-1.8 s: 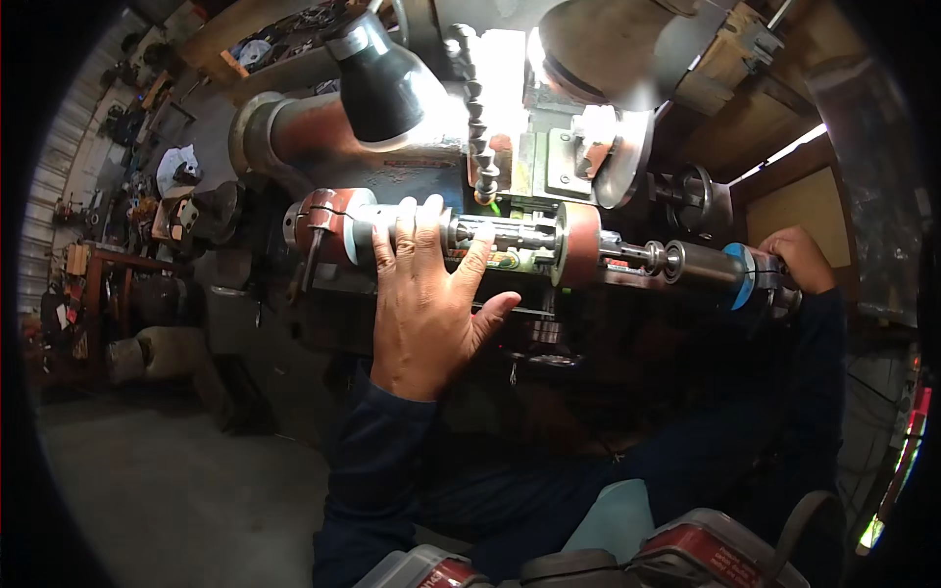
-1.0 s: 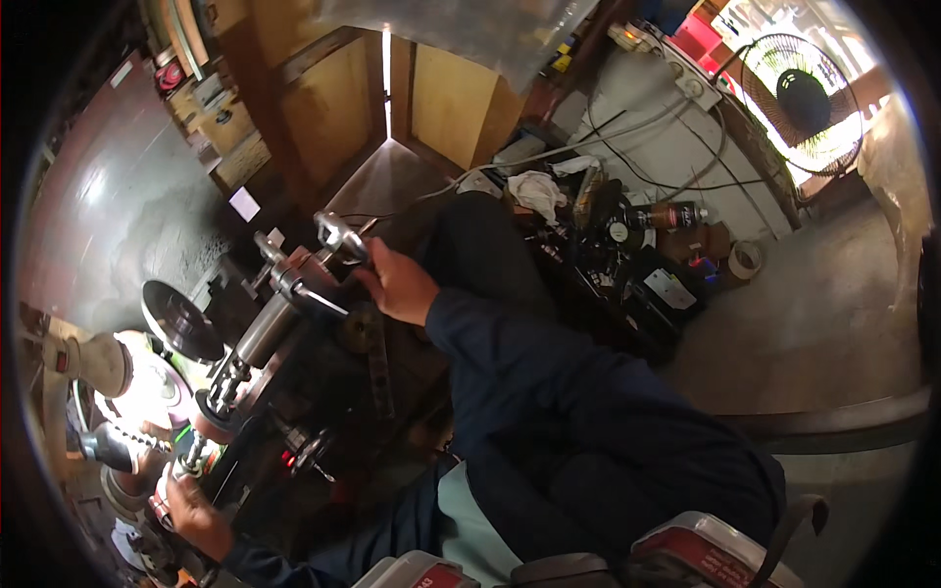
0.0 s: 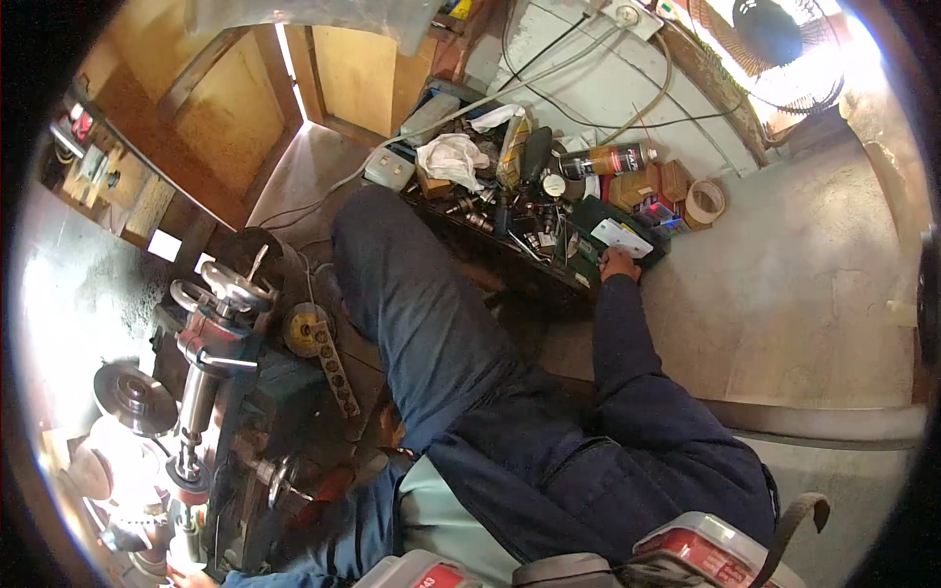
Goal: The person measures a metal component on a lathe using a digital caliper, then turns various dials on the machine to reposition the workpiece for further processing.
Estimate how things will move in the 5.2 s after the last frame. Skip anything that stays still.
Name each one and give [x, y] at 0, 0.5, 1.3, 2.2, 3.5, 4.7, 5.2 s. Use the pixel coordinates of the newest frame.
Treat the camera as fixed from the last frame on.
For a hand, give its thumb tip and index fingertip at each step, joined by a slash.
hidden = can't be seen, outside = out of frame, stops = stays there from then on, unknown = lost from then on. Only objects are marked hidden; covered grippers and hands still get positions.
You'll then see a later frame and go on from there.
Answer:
green digital caliper: hidden [623, 175] [212, 379] [223, 284] [167, 290] [218, 507] [220, 505]
right hand: [606, 266]/[609, 252] [618, 187]/[641, 173] [256, 388]/[225, 362] [254, 331]/[278, 289] [210, 338]/[221, 317] [238, 526]/[259, 549] [236, 519]/[262, 546]

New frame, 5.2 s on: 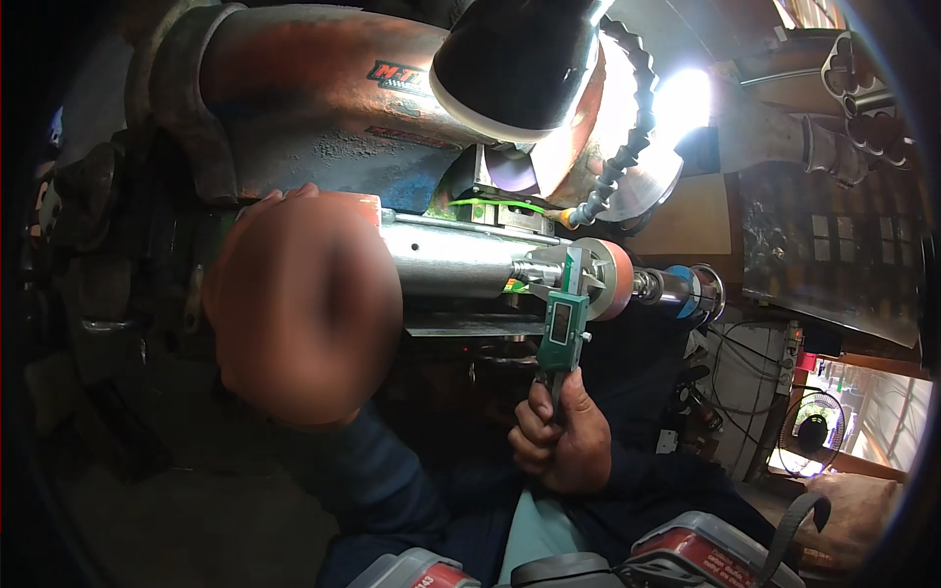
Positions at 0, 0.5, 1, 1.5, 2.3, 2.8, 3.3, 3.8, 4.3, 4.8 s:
green digital caliper: [562, 323] [565, 321] [569, 308] [576, 301] [571, 304] [572, 305] [570, 304] [575, 304] [569, 306] [741, 339]
left hand: [362, 239]/[312, 196] [356, 231]/[315, 189] [381, 214]/[325, 174] [374, 210]/[321, 173] [362, 211]/[319, 172] stops
right hand: [577, 363]/[546, 413] [582, 361]/[548, 413] [586, 348]/[550, 401] [598, 344]/[567, 403] [593, 345]/[554, 402] [593, 346]/[556, 404] [593, 345]/[556, 406] [595, 347]/[558, 405] [589, 346]/[552, 404] [725, 383]/[689, 375]

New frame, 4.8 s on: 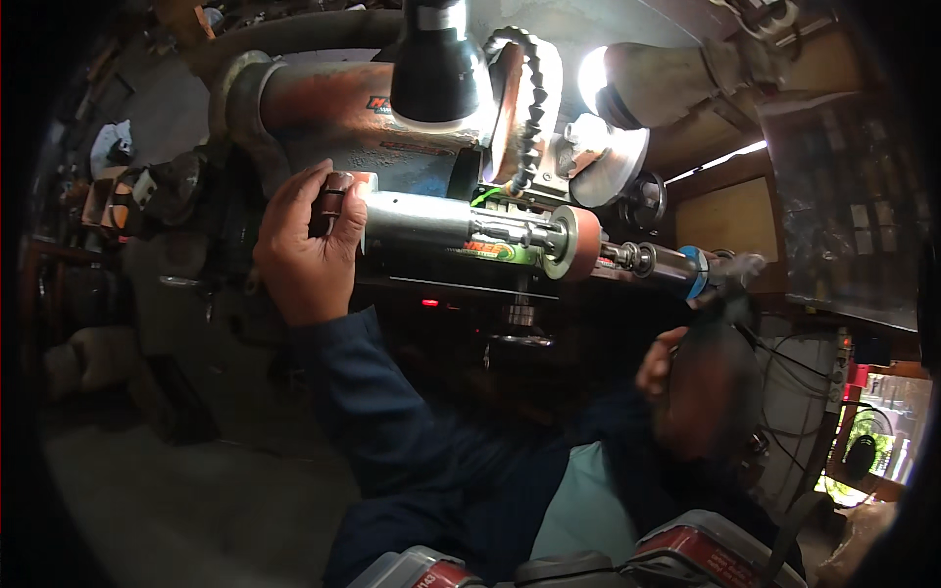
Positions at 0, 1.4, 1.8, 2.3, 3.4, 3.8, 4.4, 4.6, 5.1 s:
metal shaft assembly with red collar: [575, 244] [575, 244] [575, 244] [575, 244] [564, 232] [568, 229] [567, 236] [565, 239] [528, 229]
left hand: [357, 188]/[330, 167] [234, 133]/[237, 129] [281, 151]/[292, 147] [337, 155]/[336, 154] [354, 145]/[337, 152] [249, 190]/[246, 188] [379, 258]/[365, 256] [370, 266]/[360, 255] [333, 160]/[326, 132]
right hand: [709, 351]/[668, 342] [693, 469]/[683, 478] [711, 448]/[709, 452] [711, 239]/[698, 237] [751, 245]/[730, 205] [741, 251]/[712, 209] [744, 250]/[713, 217] [740, 251]/[712, 218] [753, 249]/[719, 215]

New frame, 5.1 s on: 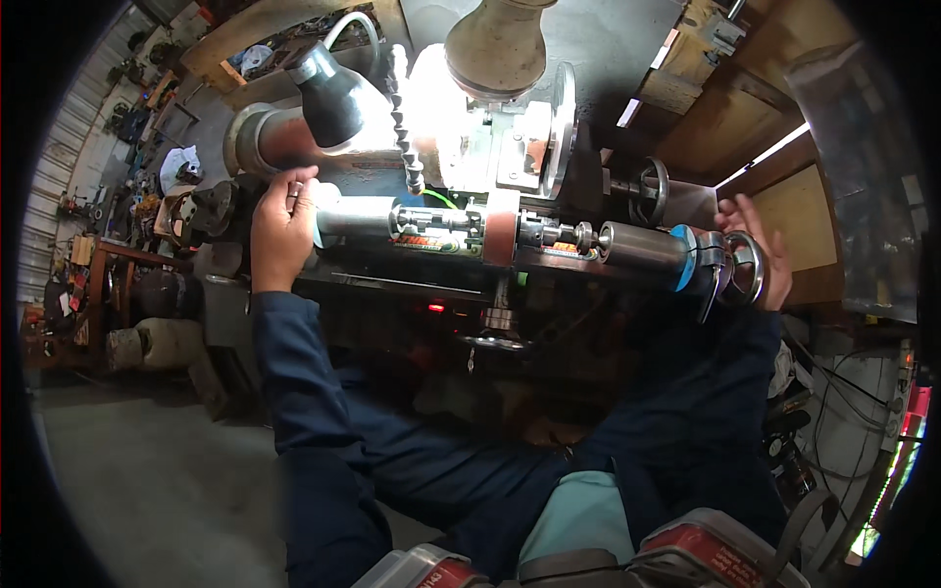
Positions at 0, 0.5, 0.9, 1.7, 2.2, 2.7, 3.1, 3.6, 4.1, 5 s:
large chrome spindle handwheel: [743, 269] [739, 257] [739, 253] [730, 256] [727, 256] [723, 258] [742, 252] stops
metal shaft assembly with red collar: [501, 231] [500, 220] [503, 208] [511, 207] [513, 205] [503, 210] [526, 204] [533, 196] [553, 193] [504, 220]
left hand: [304, 184]/[303, 163] [315, 164]/[307, 141] [325, 152]/[319, 156] [324, 145]/[320, 154] [320, 146]/[317, 153] [329, 152]/[321, 151] [328, 151]/[320, 145] [329, 148]/[320, 144] [330, 149]/[322, 148] [320, 154]/[308, 156]
right hand: [778, 234]/[736, 199] [767, 227]/[742, 185] [775, 216]/[745, 183] [776, 211]/[746, 177] [752, 211]/[730, 177] [759, 261]/[770, 211] [770, 238]/[769, 237] [788, 223]/[751, 218] [782, 212]/[750, 211] [496, 392]/[494, 376]

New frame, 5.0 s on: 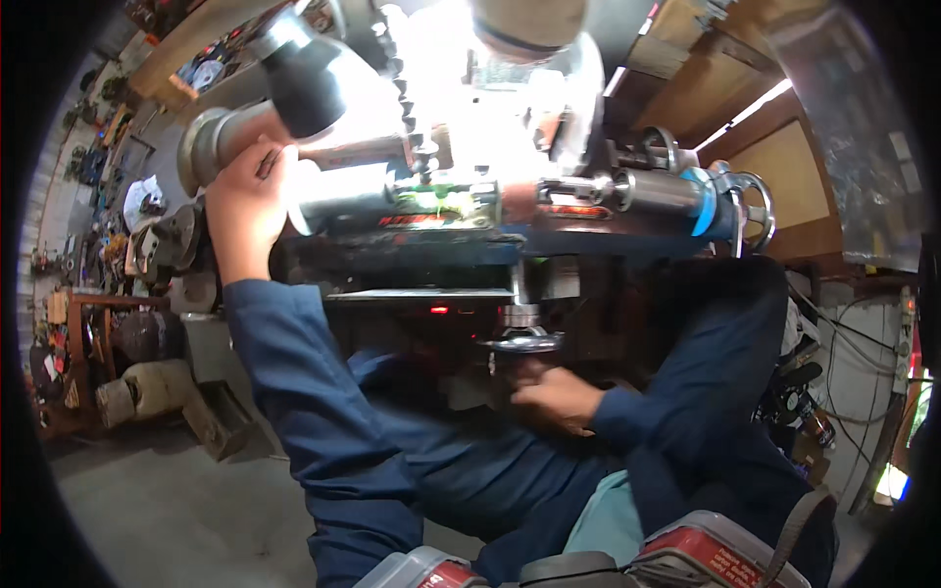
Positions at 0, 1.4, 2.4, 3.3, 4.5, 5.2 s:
small chrome feed handwheel with crank: [520, 343] [520, 343] [520, 343] [520, 343] [522, 341] [507, 363]
metal shaft assembly with red collar: [516, 200] [510, 180] [513, 178] [513, 178] [499, 188] [500, 189]
left hand: [282, 152]/[268, 157] [274, 166]/[263, 153] [316, 272]/[329, 279] [342, 278]/[351, 275] [530, 335]/[525, 350] [454, 344]/[449, 326]
right hand: [513, 393]/[505, 375] [577, 402]/[570, 372] [352, 302]/[336, 314] [365, 272]/[365, 276] [749, 228]/[755, 169] [750, 222]/[755, 167]

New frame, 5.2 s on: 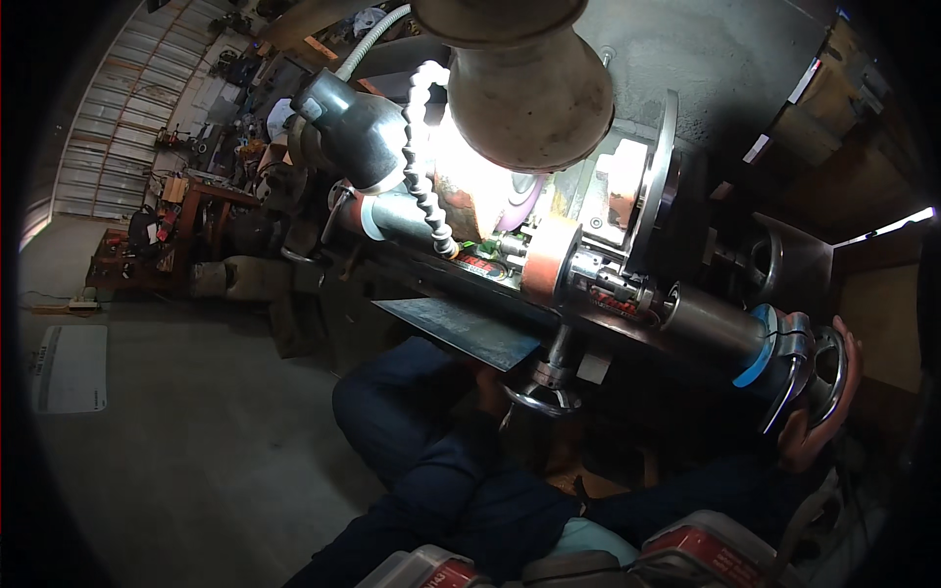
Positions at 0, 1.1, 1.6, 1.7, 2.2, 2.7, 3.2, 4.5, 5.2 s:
left hand: [503, 360]/[509, 341] [560, 427]/[565, 341] [542, 421]/[563, 370] [544, 418]/[568, 372] [534, 408]/[561, 358] [542, 416]/[568, 342] [537, 408]/[558, 354] [522, 399]/[557, 357] [514, 404]/[535, 357]
right hand: [809, 397]/[853, 328] [816, 415]/[846, 389] [817, 421]/[845, 398] [817, 420]/[845, 398] [815, 414]/[847, 393] [820, 397]/[854, 360] [837, 381]/[858, 350] [804, 390]/[843, 394] [829, 389]/[858, 360]

